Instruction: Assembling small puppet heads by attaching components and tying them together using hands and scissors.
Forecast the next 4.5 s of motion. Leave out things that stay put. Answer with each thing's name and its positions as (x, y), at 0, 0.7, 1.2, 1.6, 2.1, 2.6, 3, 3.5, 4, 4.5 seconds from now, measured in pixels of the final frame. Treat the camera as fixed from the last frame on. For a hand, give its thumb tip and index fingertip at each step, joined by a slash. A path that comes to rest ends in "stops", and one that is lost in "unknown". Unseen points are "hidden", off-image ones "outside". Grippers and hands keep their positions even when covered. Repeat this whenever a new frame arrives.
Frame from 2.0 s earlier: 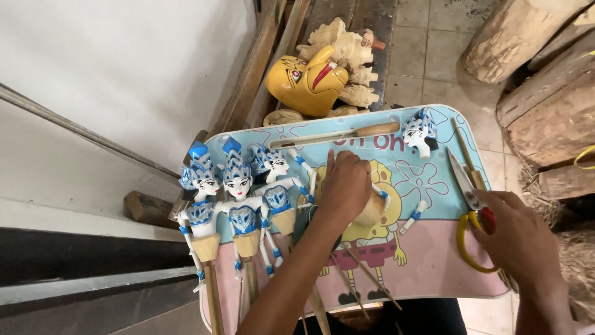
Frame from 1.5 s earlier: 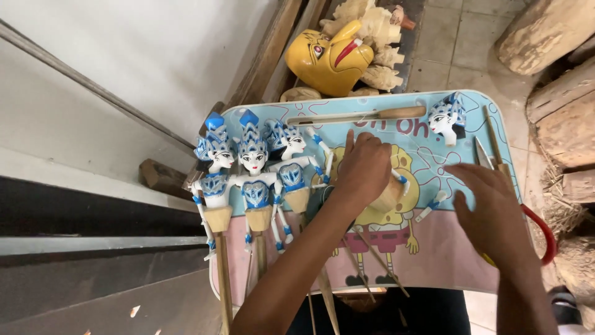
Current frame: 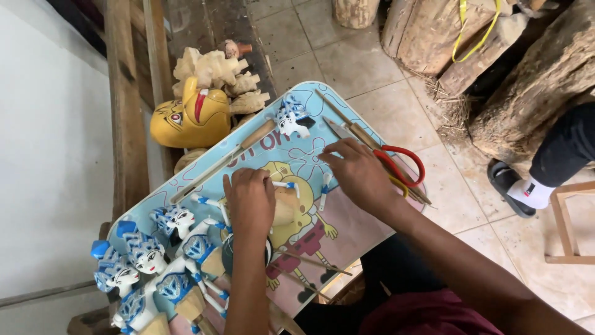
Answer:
scissors with red and yellow handles: (372, 154) (391, 161) (375, 169) (355, 201) (328, 187) (311, 182) (311, 180) (307, 183) (318, 186) (317, 187)
headless blue and white puppet torso: (279, 203) (295, 196) (296, 200) (296, 199) (280, 200) (278, 202) stops
thin white string: hidden hidden hidden (287, 164) (273, 152) (266, 154) (267, 153) (265, 155) stops
left hand: (268, 180)/(268, 176) (287, 172)/(288, 166) (285, 168)/(285, 173) (290, 160)/(293, 163) (266, 157)/(271, 156) (261, 159)/(268, 161) (261, 159)/(267, 160) (260, 156)/(265, 154) (262, 159)/(270, 160) (265, 159)/(271, 158)
right hand: (333, 165)/(321, 157) (399, 190)/(402, 153) (391, 198)/(400, 157) (376, 234)/(366, 187) (352, 210)/(339, 179) (337, 198)/(322, 171) (336, 196)/(321, 168) (327, 194)/(316, 170) (333, 195)/(321, 176) (328, 200)/(320, 178)

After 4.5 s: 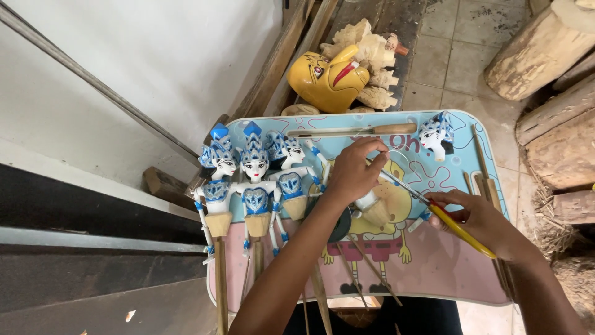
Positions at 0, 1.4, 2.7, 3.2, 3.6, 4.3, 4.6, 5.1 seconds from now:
scissors with red and yellow handles: (429, 204) (428, 202) (428, 206) (423, 201) (414, 186) stops
thin white string: (387, 154) (391, 153) (391, 149) (383, 145) (392, 147) (408, 155) (404, 157) (395, 150)
left hand: (385, 154)/(387, 156) (389, 151)/(389, 155) (386, 149)/(389, 153) (380, 145)/(384, 146) (384, 148)/(386, 147) (406, 156)/(411, 157) (401, 159)/(405, 161) (377, 159)/(381, 147)
right hand: (429, 221)/(422, 197) (428, 220)/(421, 198) (429, 219)/(415, 218) (426, 214)/(422, 195) (420, 209)/(424, 183) (415, 165)/(410, 140) (413, 163)/(408, 161) (411, 151)/(409, 152)

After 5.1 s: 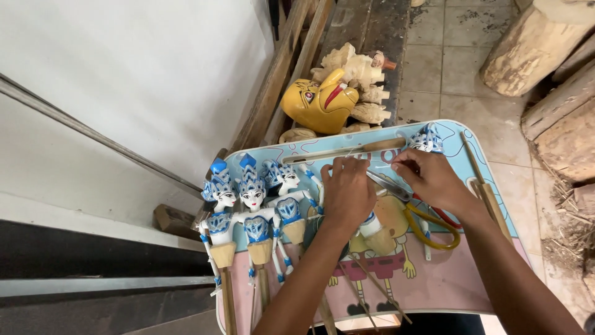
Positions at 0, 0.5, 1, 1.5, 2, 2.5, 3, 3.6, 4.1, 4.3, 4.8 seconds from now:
thin white string: (381, 167) (384, 165) (380, 165) (379, 161) (382, 163) (392, 156) (378, 163) (382, 165) (385, 165) (389, 165) (382, 165)
left hand: (365, 177)/(367, 165) (383, 172)/(383, 160) (374, 176)/(373, 177) (378, 176)/(369, 180) (392, 182)/(379, 162) (372, 165)/(376, 163) (371, 162)/(375, 161) (376, 172)/(374, 162) (377, 178)/(383, 162) (386, 173)/(388, 160) (376, 167)/(377, 163)
right hand: (396, 166)/(395, 167) (390, 167)/(383, 167) (394, 160)/(396, 157) (391, 149)/(388, 148) (398, 149)/(393, 152) (427, 134)/(422, 134) (409, 149)/(409, 126) (398, 155)/(390, 167) (403, 150)/(397, 159) (399, 156)/(394, 166) (393, 160)/(389, 170)

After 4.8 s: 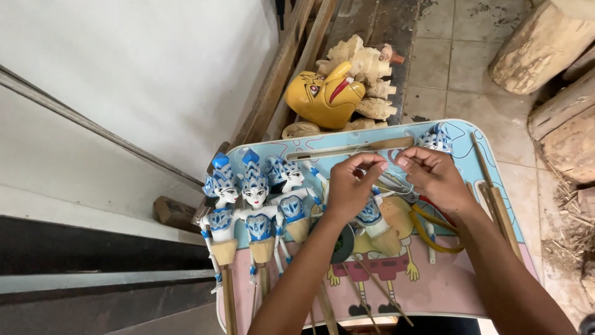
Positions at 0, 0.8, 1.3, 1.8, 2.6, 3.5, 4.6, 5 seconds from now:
thin white string: (390, 164) (381, 167) (381, 160) (389, 164) (390, 171) (390, 170) (368, 169) (367, 168)
left hand: (385, 165)/(386, 162) (364, 153)/(364, 149) (375, 159)/(375, 154) (387, 166)/(382, 153) (389, 169)/(384, 154) (386, 166)/(386, 162) (354, 152)/(359, 145) (353, 153)/(358, 144)
right hand: (402, 159)/(397, 169) (392, 170)/(388, 189) (404, 166)/(387, 149) (396, 166)/(386, 154) (391, 172)/(389, 179) (391, 169)/(387, 177) (385, 201)/(380, 205) (384, 208)/(382, 216)

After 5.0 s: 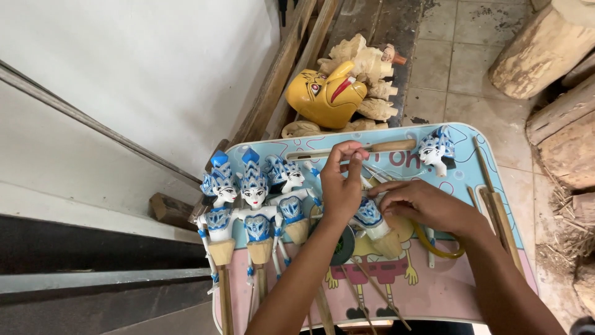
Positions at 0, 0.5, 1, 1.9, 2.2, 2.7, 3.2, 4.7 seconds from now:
headless blue and white puppet torso: (374, 222) (373, 211) (382, 186) (372, 188) stops
thin white string: (369, 170) (371, 168) (393, 171) (395, 165) (395, 166) (395, 165) (395, 165) (394, 174)
left hand: (356, 154)/(361, 145) (360, 158)/(363, 151) (390, 169)/(381, 161) (375, 174)/(375, 159) (375, 175)/(376, 161) (375, 176)/(376, 162) (376, 174)/(377, 161) (389, 175)/(389, 171)
right hand: (385, 211)/(383, 219) (388, 200)/(388, 202) (396, 176)/(394, 173) (404, 170)/(402, 166) (402, 171)/(398, 167) (402, 171)/(398, 165) (402, 171)/(399, 165) (400, 175)/(396, 178)

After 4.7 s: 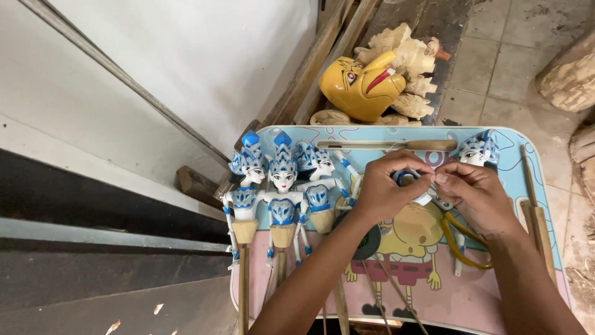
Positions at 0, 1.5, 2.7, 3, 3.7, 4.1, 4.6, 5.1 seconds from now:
headless blue and white puppet torso: (414, 188) (416, 192) (401, 188) stops
thin white string: (434, 175) (434, 174) (423, 171) stops
left hand: (432, 176)/(432, 172) (427, 172)/(429, 170) (402, 149)/(402, 156) (402, 149)/(402, 156) (413, 149)/(408, 154) (414, 149)/(407, 154) (408, 148)/(405, 156) (399, 147)/(402, 154)

